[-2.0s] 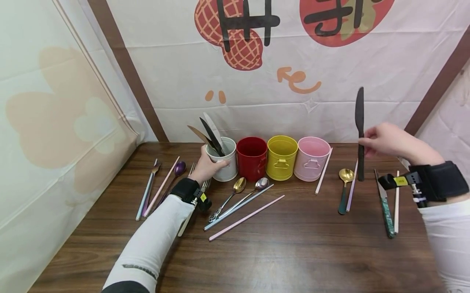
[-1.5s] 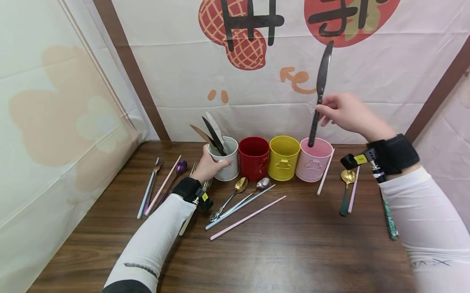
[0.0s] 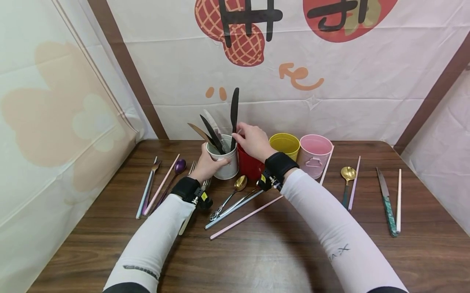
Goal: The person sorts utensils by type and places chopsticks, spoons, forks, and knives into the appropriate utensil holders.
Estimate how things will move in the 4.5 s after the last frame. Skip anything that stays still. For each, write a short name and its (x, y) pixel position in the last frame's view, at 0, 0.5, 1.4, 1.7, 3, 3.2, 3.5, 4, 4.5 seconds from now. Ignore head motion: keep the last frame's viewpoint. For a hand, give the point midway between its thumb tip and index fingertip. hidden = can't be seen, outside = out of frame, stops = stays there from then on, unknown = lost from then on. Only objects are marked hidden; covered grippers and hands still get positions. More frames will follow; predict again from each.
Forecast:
black table knife: (234, 122) (232, 129) (217, 127) stops
left hand: (211, 150) (210, 151) (211, 150) (211, 150) (244, 138) (245, 142) stops
right hand: (225, 135) (224, 144) (236, 135) (252, 127) (344, 162) (348, 175) (346, 183) stops

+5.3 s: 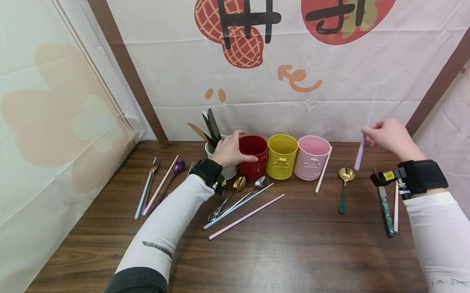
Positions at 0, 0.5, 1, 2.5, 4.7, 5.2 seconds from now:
lavender chopstick: (366, 130) (329, 84) (299, 90) (259, 136) (246, 136) (246, 136)
right hand: (353, 134) (315, 96) (278, 100) (251, 141) unknown

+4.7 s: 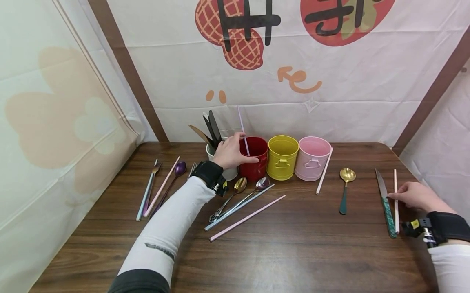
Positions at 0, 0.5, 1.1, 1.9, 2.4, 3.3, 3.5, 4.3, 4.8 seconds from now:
pale pink chopstick: hidden hidden (404, 173) (338, 113) (304, 98) (263, 136) (262, 136) (250, 136) (250, 136)

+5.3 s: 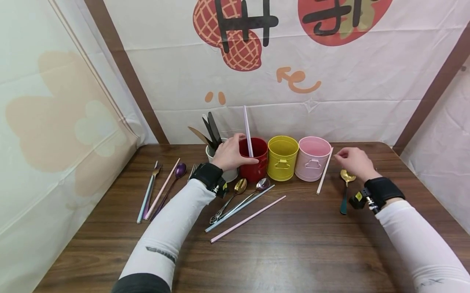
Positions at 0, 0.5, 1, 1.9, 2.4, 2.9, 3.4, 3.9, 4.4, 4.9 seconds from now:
pale pink chopstick: (325, 171) (325, 170) (327, 172) (330, 171) (330, 175) (334, 169) (356, 130) (332, 99) (291, 101) (260, 132)
right hand: (325, 157) (317, 170) (317, 173) (323, 174) (319, 175) (324, 171) (343, 135) (320, 110) (276, 112) (252, 139)

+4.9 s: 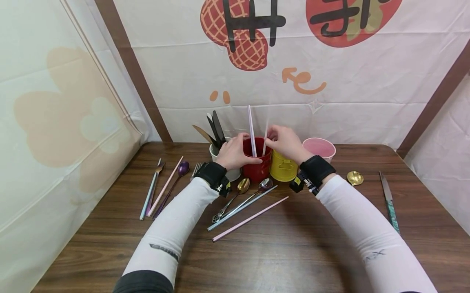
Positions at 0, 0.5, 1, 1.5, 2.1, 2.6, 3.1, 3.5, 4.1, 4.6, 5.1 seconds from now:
pale pink chopstick: (266, 132) (261, 136) (256, 136) stops
pink chopstick: (250, 218) (250, 218) (250, 218) (250, 218) (250, 218) (252, 218) (250, 218) (243, 214) (228, 139) (232, 112) (245, 129)
left hand: (246, 147) (246, 147) (246, 147) (245, 146) (245, 207) (241, 220) (238, 220) (230, 216) (219, 148) (229, 123) (239, 137)
right hand: (257, 139) (252, 149) (256, 145) (258, 144) (251, 147) stops

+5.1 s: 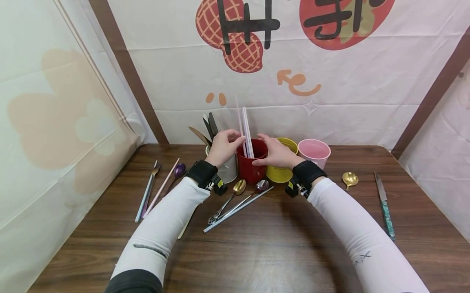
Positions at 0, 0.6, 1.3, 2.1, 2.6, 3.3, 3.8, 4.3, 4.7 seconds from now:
pink chopstick: (241, 130) (241, 136) (249, 137) stops
light blue chopstick: (239, 209) (239, 209) (239, 209) (243, 207) (243, 208) (242, 203) (232, 182) (220, 117) (233, 120)
left hand: (235, 138) (231, 146) (232, 176) (235, 209) (234, 208) (231, 205) (220, 184) (216, 126) (225, 125)

